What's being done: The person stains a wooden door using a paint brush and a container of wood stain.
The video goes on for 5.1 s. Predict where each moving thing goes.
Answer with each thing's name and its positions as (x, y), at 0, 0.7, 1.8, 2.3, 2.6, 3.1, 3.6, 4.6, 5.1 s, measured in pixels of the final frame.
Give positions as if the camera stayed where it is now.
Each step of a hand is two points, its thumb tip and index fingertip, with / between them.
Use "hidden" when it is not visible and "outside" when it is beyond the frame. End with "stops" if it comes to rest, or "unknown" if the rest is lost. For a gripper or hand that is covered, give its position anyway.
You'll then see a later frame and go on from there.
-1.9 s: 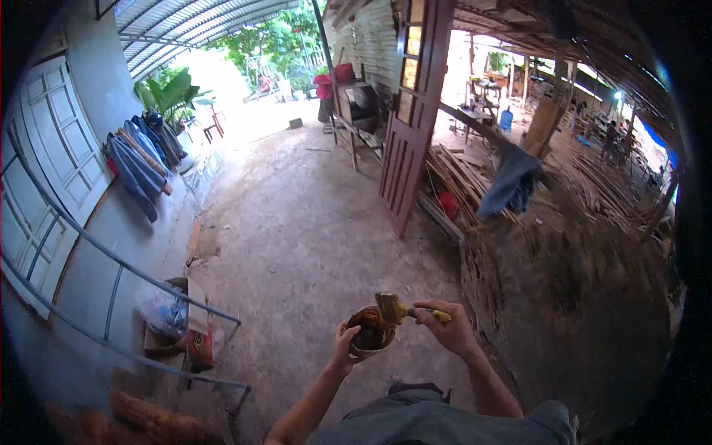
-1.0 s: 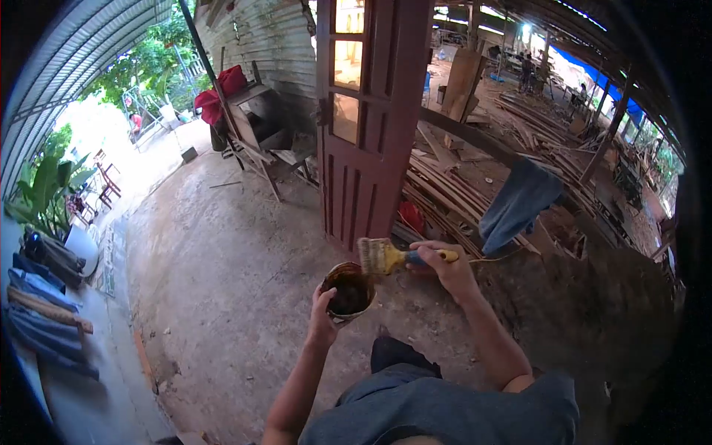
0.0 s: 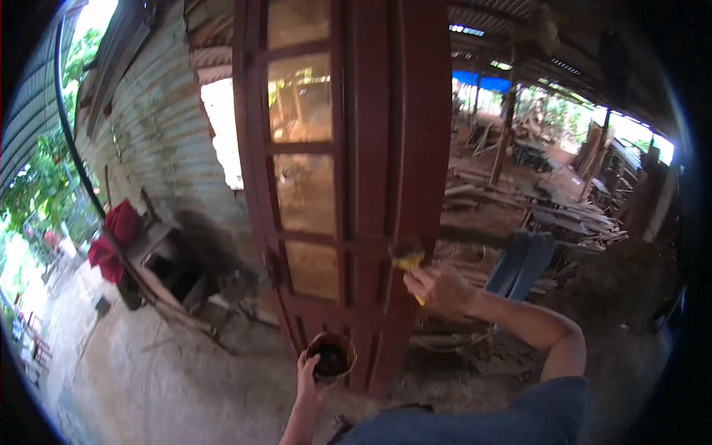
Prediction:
yellow-handled paint brush: (412, 269) outside (414, 174) outside (379, 13) (387, 129) (380, 267) (363, 183) (353, 138)
round container of wood stain: (330, 357) (322, 327) (340, 322) (324, 314) (320, 318) (330, 322) (320, 324) (323, 320) (324, 318)
left hand: (318, 357)/(313, 343) (308, 324)/(305, 321) (326, 316)/(319, 309) (310, 309)/(306, 303) (307, 314)/(301, 313) (316, 317)/(311, 310) (306, 322)/(303, 311) unknown
right hand: (419, 280)/(410, 265) outside (415, 178)/(412, 180) outside outside (393, 152)/(393, 145) (390, 273)/(389, 267) unknown

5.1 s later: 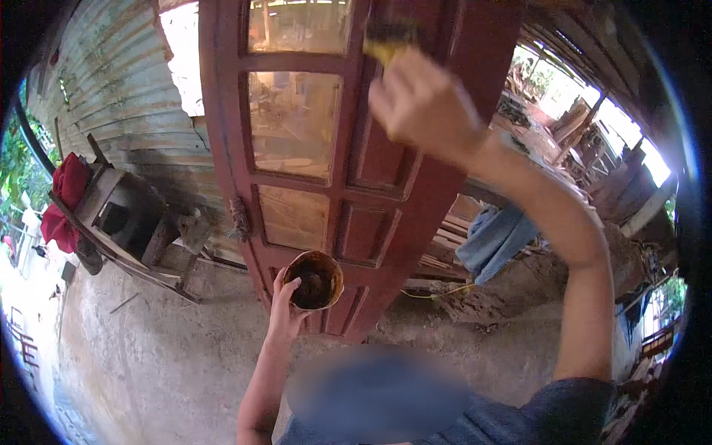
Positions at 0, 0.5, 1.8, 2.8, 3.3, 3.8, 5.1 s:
yellow-handled paint brush: (389, 56) (371, 149) (384, 229) (343, 257) (369, 275) (391, 233) (406, 264)
round container of wood stain: (313, 281) (308, 287) (314, 295) (283, 321) (292, 321) (296, 323) (314, 314)
left hand: (295, 281)/(290, 267) (291, 286)/(285, 270) (297, 293)/(292, 281) (266, 320)/(263, 307) (275, 322)/(269, 306) (279, 324)/(273, 308) (300, 314)/(293, 298)
right hand: (394, 100)/(395, 90) (372, 174)/(382, 174) (390, 257)/(389, 251) (339, 279)/(337, 275) (372, 293)/(371, 288) (399, 256)/(396, 250) (411, 290)/(406, 288)

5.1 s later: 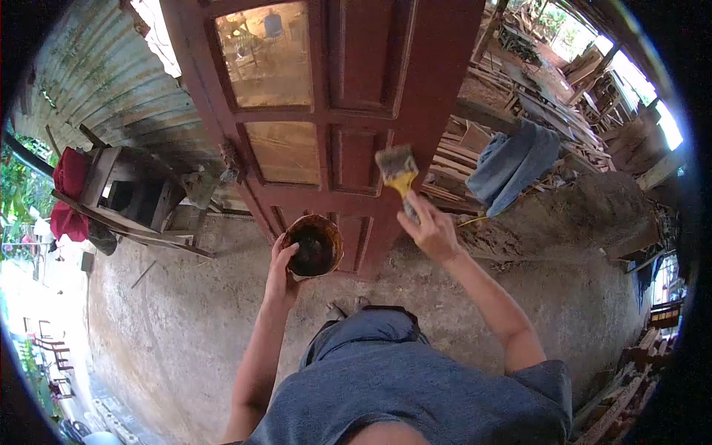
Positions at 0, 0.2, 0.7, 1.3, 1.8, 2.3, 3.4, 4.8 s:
yellow-handled paint brush: (404, 188) (396, 205) (460, 112) (296, 128) (152, 41) outside hidden hidden
round container of wood stain: (311, 247) (313, 247) (319, 244) (265, 227) (205, 201) (207, 198) (211, 193) hidden
left hand: (295, 247)/(289, 232) (296, 248)/(289, 234) (300, 245)/(293, 230) (247, 227)/(241, 215) (190, 201)/(191, 192) (192, 198)/(197, 189) (198, 191)/(201, 183) unknown
right hand: (411, 217)/(406, 215) (407, 238)/(400, 234) (462, 153)/(454, 143) (304, 145)/(297, 134) (141, 46)/(130, 36) (120, 17)/(127, 1) unknown

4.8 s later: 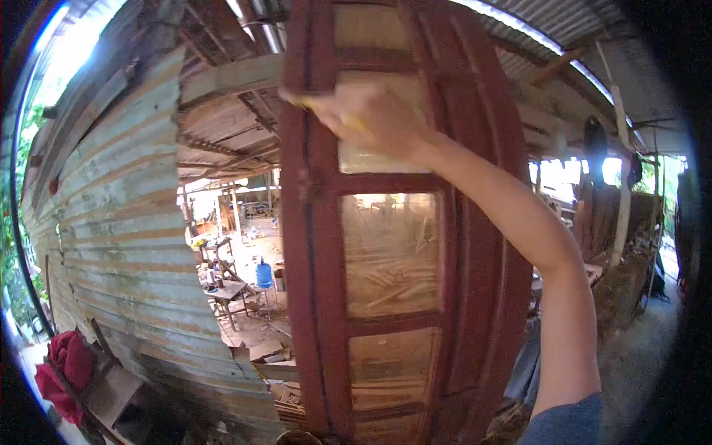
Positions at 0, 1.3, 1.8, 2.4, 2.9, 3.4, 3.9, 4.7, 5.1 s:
yellow-handled paint brush: hidden hidden (485, 387) (481, 412) (472, 436) outside outside outside outside

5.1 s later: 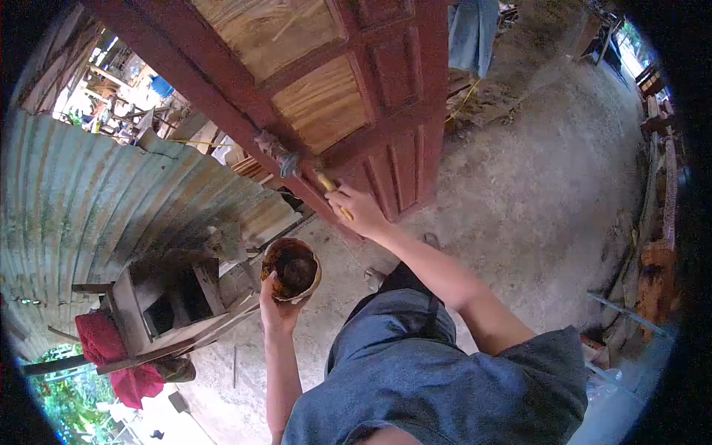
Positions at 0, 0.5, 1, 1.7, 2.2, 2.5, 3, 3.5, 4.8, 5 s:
yellow-handled paint brush: (330, 189) (369, 245) (422, 146) (457, 117) (457, 104) (445, 156) (442, 194) (463, 125) (442, 153) (438, 185)
round container of wood stain: (291, 270) (338, 245) (357, 248) (395, 232) (450, 236) (432, 236) (419, 217) (419, 210) (408, 220) (404, 222)
left hand: (271, 275)/(280, 263) (321, 252)/(299, 244) (344, 247)/(328, 243) (387, 233)/(370, 229) (442, 239)/(430, 235) (426, 242)/(417, 238) (414, 220)/(411, 216) (413, 215)/(412, 208) (402, 225)/(401, 218) (398, 227)/(398, 220)
right hand: (336, 200)/(332, 190) (380, 256)/(373, 246) (435, 148)/(430, 148) (475, 118)/(467, 117) (463, 125)/(461, 117) (455, 172)/(449, 168) (450, 202)/(442, 201) (462, 140)/(456, 136) (447, 163)/(443, 161) (449, 193)/(443, 192)

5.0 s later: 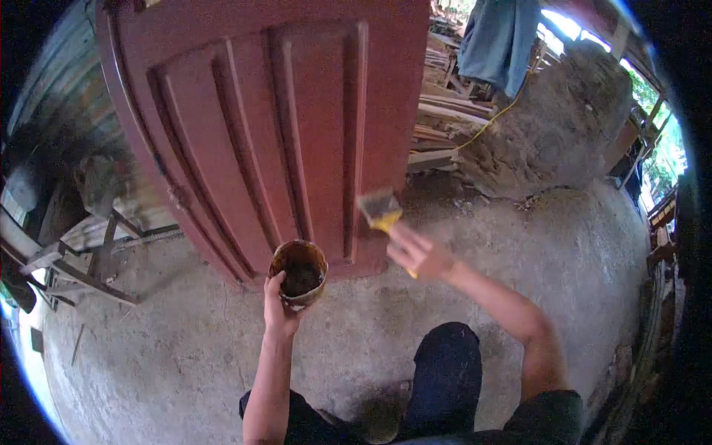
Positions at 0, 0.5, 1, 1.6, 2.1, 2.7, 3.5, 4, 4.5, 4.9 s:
yellow-handled paint brush: (388, 225) (441, 60) (431, 107) (428, 107) (381, 267) (408, 170) (420, 155) (395, 256) (363, 289) (354, 137)
round container of wood stain: (297, 274) (316, 273) (323, 277) (319, 274) (315, 281) (318, 279) (308, 276) (324, 278) (339, 285) (310, 272)
left hand: (279, 275)/(291, 265) (298, 274)/(301, 262) (305, 275)/(317, 267) (301, 274)/(311, 265) (296, 279)/(302, 274) (301, 280)/(299, 271) (294, 278)/(290, 268) (311, 278)/(300, 268) (330, 288)/(311, 270) (299, 279)/(280, 270)
right hand: (406, 248)/(393, 242) (447, 73)/(438, 67) (433, 144)/(428, 133) (427, 153)/(419, 139) (391, 289)/(384, 284) (416, 209)/(405, 202) (425, 188)/(419, 177) (403, 276)/(396, 273) (369, 309)/(363, 302) (370, 176)/(360, 163)

